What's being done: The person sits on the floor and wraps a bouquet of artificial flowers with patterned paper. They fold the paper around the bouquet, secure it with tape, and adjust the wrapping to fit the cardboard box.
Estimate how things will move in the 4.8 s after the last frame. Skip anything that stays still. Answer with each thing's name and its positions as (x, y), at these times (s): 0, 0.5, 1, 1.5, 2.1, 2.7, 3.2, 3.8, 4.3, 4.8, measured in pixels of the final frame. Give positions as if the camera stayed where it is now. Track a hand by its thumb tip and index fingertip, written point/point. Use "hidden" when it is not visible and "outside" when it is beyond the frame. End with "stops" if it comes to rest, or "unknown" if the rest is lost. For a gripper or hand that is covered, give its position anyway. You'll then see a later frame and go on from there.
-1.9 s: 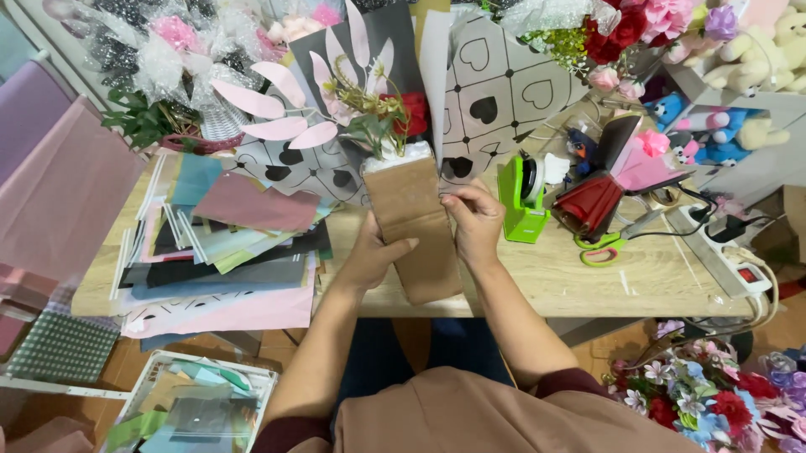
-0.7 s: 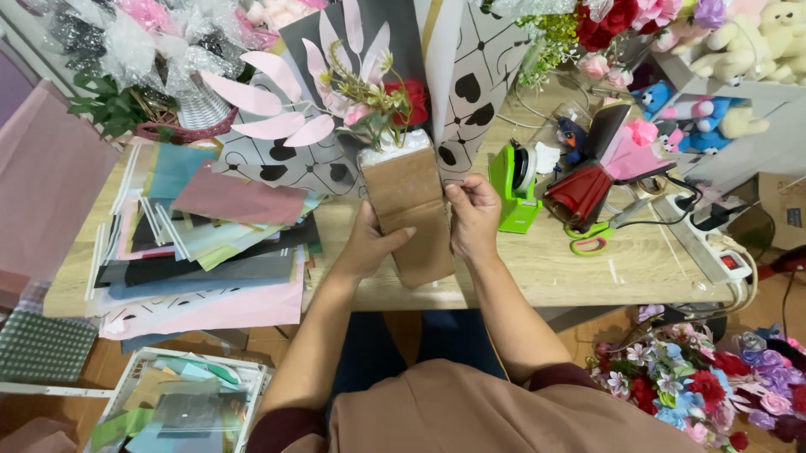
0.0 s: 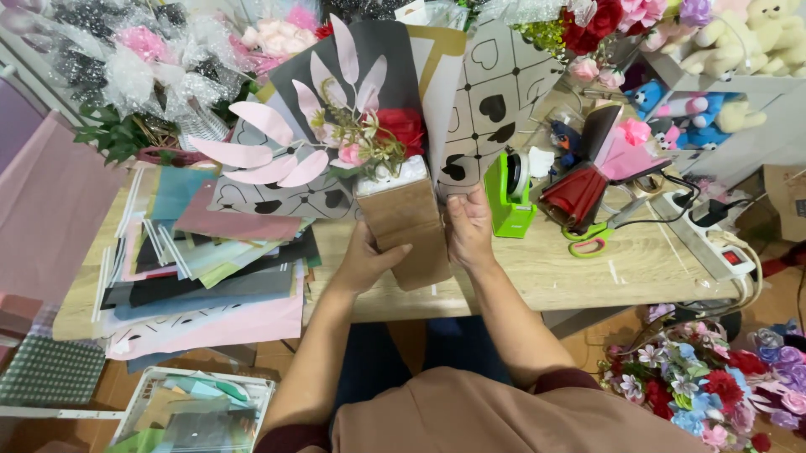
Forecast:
artificial flower bouquet on cardboard base: (384, 154) (390, 152) (391, 154) (397, 151) (403, 146) (404, 145) (407, 148) (406, 155) stops
heart-patterned wrapping paper sheet: (491, 101) (490, 101) (498, 103) (493, 113) (515, 102) (523, 97) (522, 109) (522, 118) (531, 119) (518, 115)
left hand: (412, 251)/(399, 214) (417, 248)/(403, 213) (417, 253)/(403, 219) (422, 250)/(412, 216) (418, 253)/(408, 223) (418, 245)/(402, 221) (424, 245)/(411, 222) (426, 252)/(421, 229) (422, 254)/(422, 234) (432, 257)/(423, 222)
right hand: (454, 193)/(456, 177) (460, 192)/(460, 187) (466, 194)/(467, 172) (463, 201)/(463, 182) (471, 195)/(475, 167) (471, 189)/(473, 161) (458, 199)/(461, 182) (459, 202)/(459, 190) (453, 205)/(459, 191) (464, 206)/(469, 202)

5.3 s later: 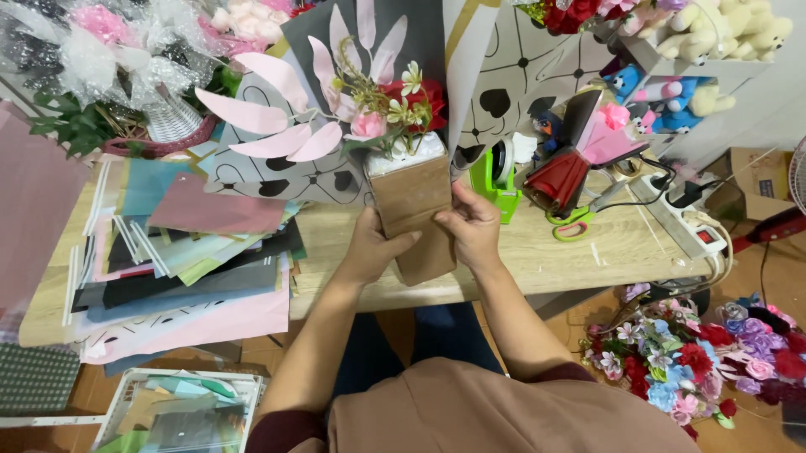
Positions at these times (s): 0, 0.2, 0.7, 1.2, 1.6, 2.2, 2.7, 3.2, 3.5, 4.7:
artificial flower bouquet on cardboard base: (401, 133) (400, 132) (513, 135) (501, 168) (466, 200) (460, 209) (461, 206) (467, 211) (474, 216) (478, 219)
heart-patterned wrapping paper sheet: (510, 88) (512, 85) (640, 102) (569, 126) (459, 143) (417, 181) (421, 180) (422, 185) (425, 186) (423, 192)
left hand: (423, 234)/(413, 201) (426, 232)/(413, 199) (468, 259)/(439, 201) (525, 295)/(513, 296) (544, 225)/(526, 225) (495, 207)/(490, 203) (475, 199)/(494, 206) (486, 221)/(489, 210) (484, 224)/(492, 208) (489, 219)/(499, 204)
right hand: (433, 214)/(453, 181) (437, 213)/(459, 174) (524, 212)/(560, 181) (545, 216)/(560, 180) (517, 213)/(511, 190) (512, 223)/(508, 204) (513, 225)/(514, 209) (511, 178)/(533, 191) (506, 175)/(510, 183) (499, 249)/(502, 261)

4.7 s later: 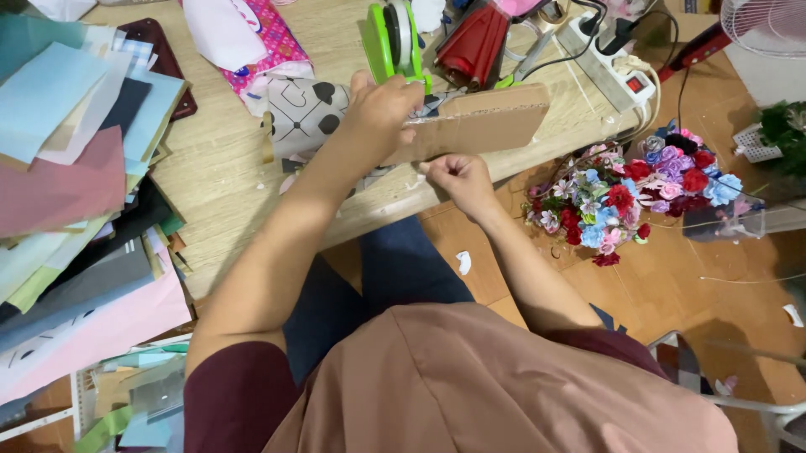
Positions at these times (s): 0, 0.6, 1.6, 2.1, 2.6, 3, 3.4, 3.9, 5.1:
artificial flower bouquet on cardboard base: (390, 136) (385, 134) (384, 137) (383, 135) (381, 134) (383, 138) (416, 201) (424, 217) (394, 15)
heart-patterned wrapping paper sheet: (312, 116) (311, 109) (312, 114) (313, 114) (313, 114) (339, 115) (365, 220) (379, 239) outside
left hand: (404, 132)/(411, 112) (417, 131)/(408, 114) (429, 141)/(412, 126) (414, 136)/(413, 122) (411, 139)/(421, 114) (294, 10)/(294, 19) (343, 70)/(348, 50) (413, 99)/(418, 96) (340, 143)/(332, 145)
right hand: (422, 166)/(429, 179) (417, 163)/(433, 166) (431, 145)/(454, 109) (413, 128)/(461, 68) (434, 143)/(416, 103) (445, 140)/(428, 104) (474, 189)/(459, 165) (489, 209)/(475, 194) (450, 84)/(455, 41)

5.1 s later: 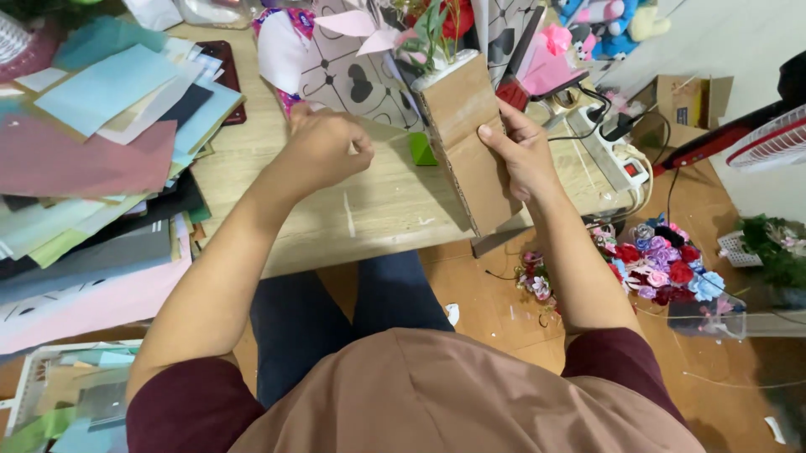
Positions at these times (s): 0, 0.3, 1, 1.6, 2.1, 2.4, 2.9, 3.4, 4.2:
artificial flower bouquet on cardboard base: (443, 65) (422, 52) (391, 42) (399, 49) (374, 53) (358, 42) (321, 32) (311, 29) (371, 12)
heart-patterned wrapping paper sheet: (506, 35) (482, 21) (479, 5) (495, 15) (504, 19) (477, 4) outside outside (502, 1)
left hand: (375, 161)/(367, 162) (342, 145)/(347, 153) (367, 100)/(362, 111) (395, 126)/(326, 86) (368, 123)/(346, 93) (353, 120)/(323, 84) (338, 112)/(306, 80) (334, 115)/(308, 87) (358, 100)/(292, 45)
right hand: (480, 128)/(490, 95) (455, 109)/(464, 76) (408, 104)/(439, 72) (406, 123)/(434, 93) (374, 115)/(387, 112) (371, 110)/(372, 110) (353, 106)/(372, 97) (358, 100)/(371, 77) (372, 90)/(397, 57)

